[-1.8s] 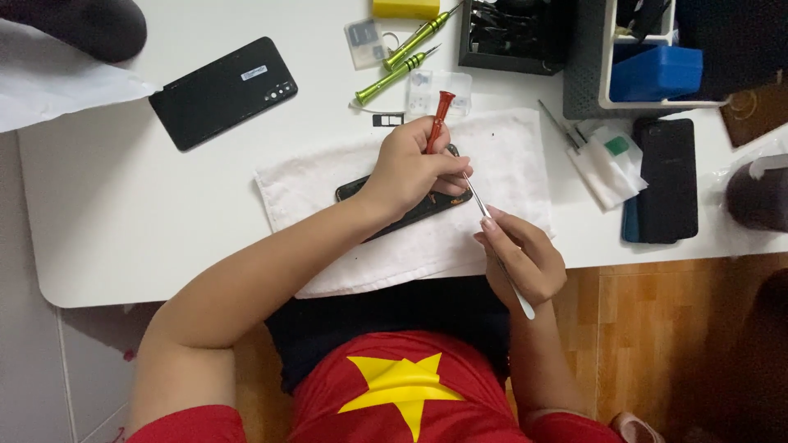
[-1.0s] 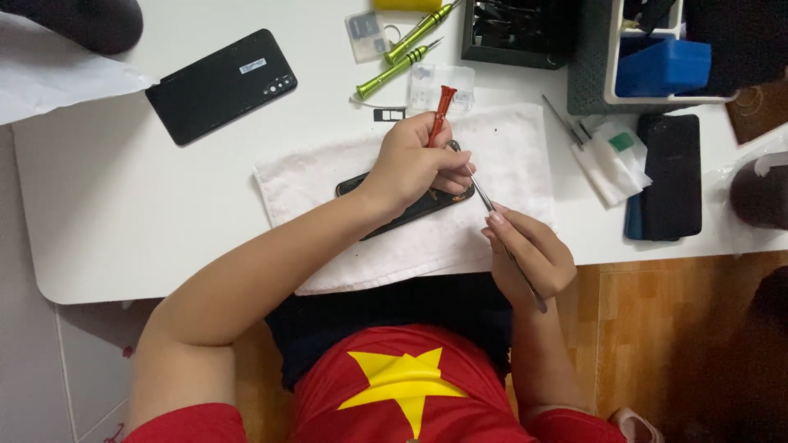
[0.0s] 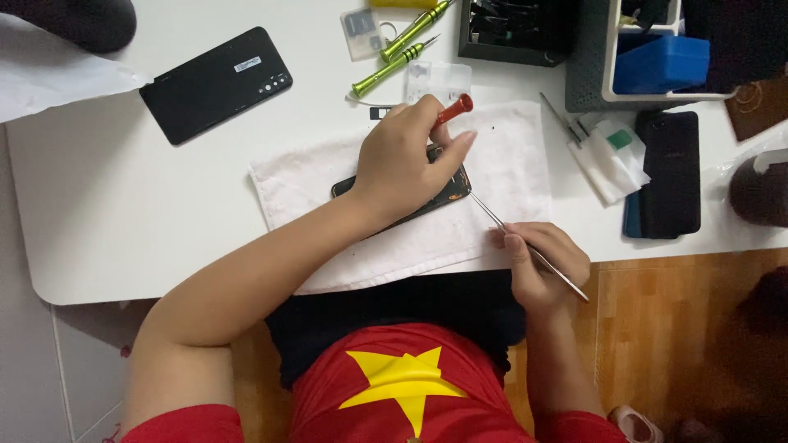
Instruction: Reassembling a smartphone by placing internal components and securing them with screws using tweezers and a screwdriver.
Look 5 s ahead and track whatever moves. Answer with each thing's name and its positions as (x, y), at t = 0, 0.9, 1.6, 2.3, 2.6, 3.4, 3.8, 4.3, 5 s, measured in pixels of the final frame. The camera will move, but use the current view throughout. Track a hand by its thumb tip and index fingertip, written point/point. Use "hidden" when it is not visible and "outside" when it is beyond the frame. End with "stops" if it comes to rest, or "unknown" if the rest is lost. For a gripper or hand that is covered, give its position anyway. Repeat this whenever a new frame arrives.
red screwdriver: (443, 116) (456, 136) (455, 136) (454, 138) (455, 121) (522, 178) stops
metal tweezers: (528, 245) (528, 246) (527, 248) (595, 251) (526, 221) (520, 208) stops
left hand: (467, 136)/(445, 139) (474, 183)/(447, 146) (476, 184)/(447, 145) (483, 187)/(444, 148) (479, 145)/(448, 135) (449, 149)/(493, 142) (446, 154)/(491, 148) (449, 155)/(492, 150) (457, 155)/(491, 151)
right hand: (507, 231)/(507, 229) (505, 231)/(505, 229) (501, 233)/(502, 231) (600, 227)/(578, 250) (530, 178)/(547, 211) (598, 140)/(553, 164) (600, 130)/(557, 160) (587, 130)/(546, 156) (587, 147)/(553, 168)

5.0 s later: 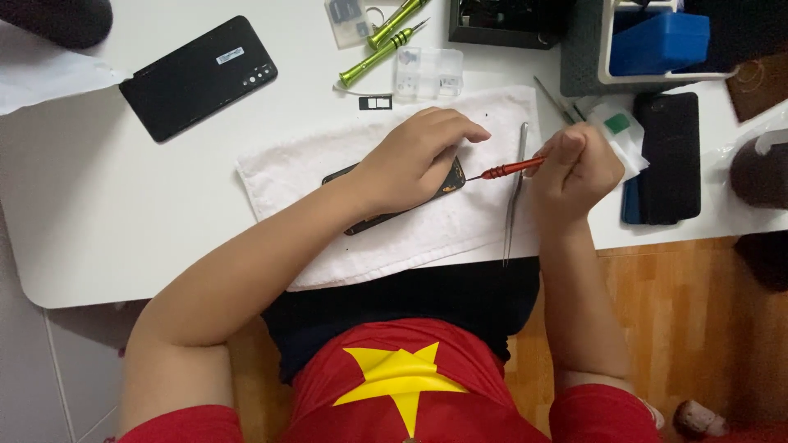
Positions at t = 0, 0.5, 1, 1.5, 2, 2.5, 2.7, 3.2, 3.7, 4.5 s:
red screwdriver: (515, 167) (515, 172) (513, 172) (508, 173) (489, 177) (488, 177) (495, 173) (513, 161) hidden hidden
left hand: (450, 145)/(485, 140) (452, 146)/(483, 143) (452, 148)/(481, 144) (466, 161)/(486, 157) (479, 184)/(478, 185) (489, 181)/(474, 191) (495, 173)/(478, 174) (503, 172)/(508, 169) (496, 183)/(499, 188) (494, 181)/(505, 184)
right hand: (584, 132)/(549, 156) (561, 150)/(545, 159) (561, 148)/(541, 160) (518, 161)/(531, 164) (494, 179)/(509, 177) (528, 169)/(520, 178) (469, 163)/(514, 169) (480, 159)/(529, 158) (528, 170)/(508, 167) (468, 157)/(534, 184)

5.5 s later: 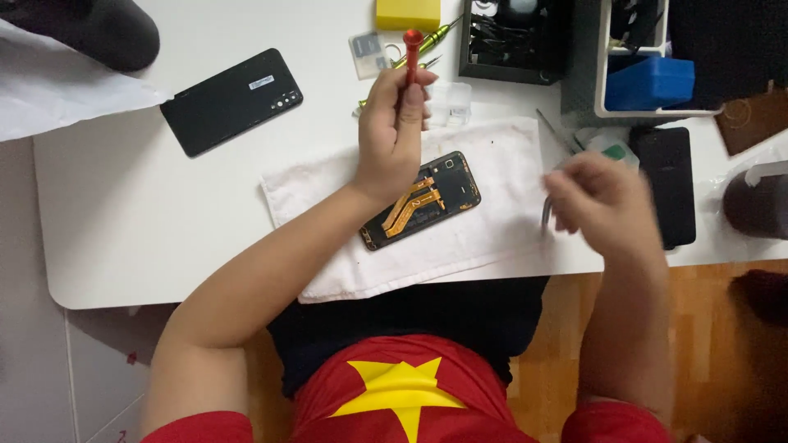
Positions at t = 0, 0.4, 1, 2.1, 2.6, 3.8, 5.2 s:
red screwdriver: (411, 68) (432, 74) (437, 77) (439, 78) (437, 76) (429, 91) (445, 236)
metal tweezers: (548, 204) (553, 149) (555, 147) (521, 150) (524, 148) (561, 187) (533, 240)
left hand: (415, 89)/(433, 82) (432, 93)/(445, 92) (438, 93)/(445, 94) (440, 94)/(448, 98) (438, 93)/(446, 96) (424, 127)/(422, 122) (443, 229)/(441, 225)
right hand: (544, 179)/(551, 192) (539, 148)/(536, 142) (548, 133)/(551, 141) (507, 135)/(523, 150) (521, 138)/(533, 150) (555, 171)/(569, 193) (516, 234)/(529, 246)

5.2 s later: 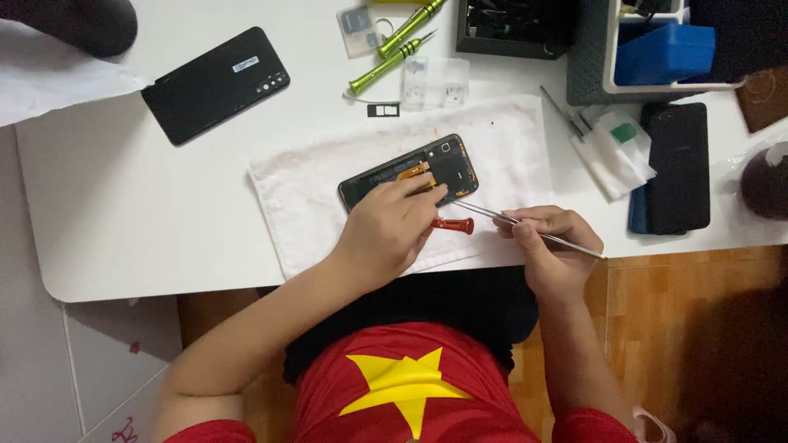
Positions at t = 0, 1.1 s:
red screwdriver: (441, 224) (429, 214)
metal tweezers: (529, 230) (577, 226)
left hand: (439, 217)/(437, 213) (438, 222)/(445, 200)
right hand: (516, 221)/(529, 234) (600, 212)/(594, 222)

